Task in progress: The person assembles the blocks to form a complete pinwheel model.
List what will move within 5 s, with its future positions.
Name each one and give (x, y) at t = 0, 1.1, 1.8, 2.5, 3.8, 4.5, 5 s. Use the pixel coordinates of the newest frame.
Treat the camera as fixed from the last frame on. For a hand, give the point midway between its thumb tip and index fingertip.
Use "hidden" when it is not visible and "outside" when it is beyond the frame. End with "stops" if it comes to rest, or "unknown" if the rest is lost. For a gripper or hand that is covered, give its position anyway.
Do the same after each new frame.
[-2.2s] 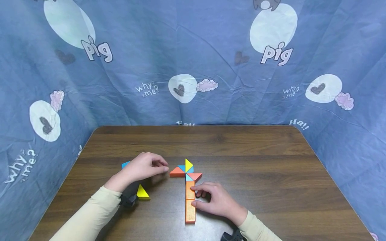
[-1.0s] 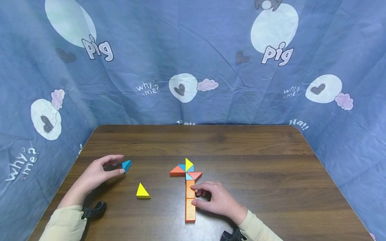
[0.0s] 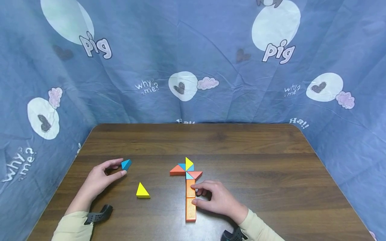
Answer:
small blue triangular block: (126, 165) (126, 163) (142, 161) (161, 167) (177, 178) stops
left hand: (120, 164) (119, 163) (134, 163) (155, 169) (170, 179) (172, 182) (169, 184)

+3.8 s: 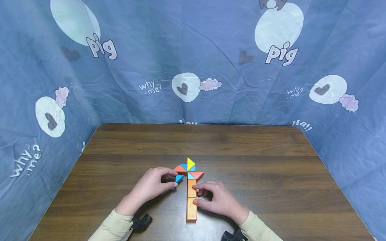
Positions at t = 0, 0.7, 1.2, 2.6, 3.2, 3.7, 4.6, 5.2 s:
left hand: (172, 179) (173, 181) (171, 184) (173, 182) (173, 182) (155, 171) (136, 186) (142, 188)

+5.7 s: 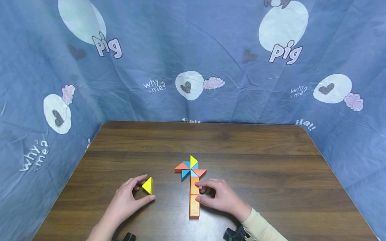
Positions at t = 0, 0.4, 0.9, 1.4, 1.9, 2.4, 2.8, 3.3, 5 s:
yellow triangular block: (148, 186) (149, 186) (148, 185) (152, 185) (166, 188) (176, 189) (181, 187) (183, 184) (186, 182)
left hand: (147, 185) (144, 187) (143, 187) (146, 189) (159, 192) (170, 194) (175, 192) (178, 189) (178, 185)

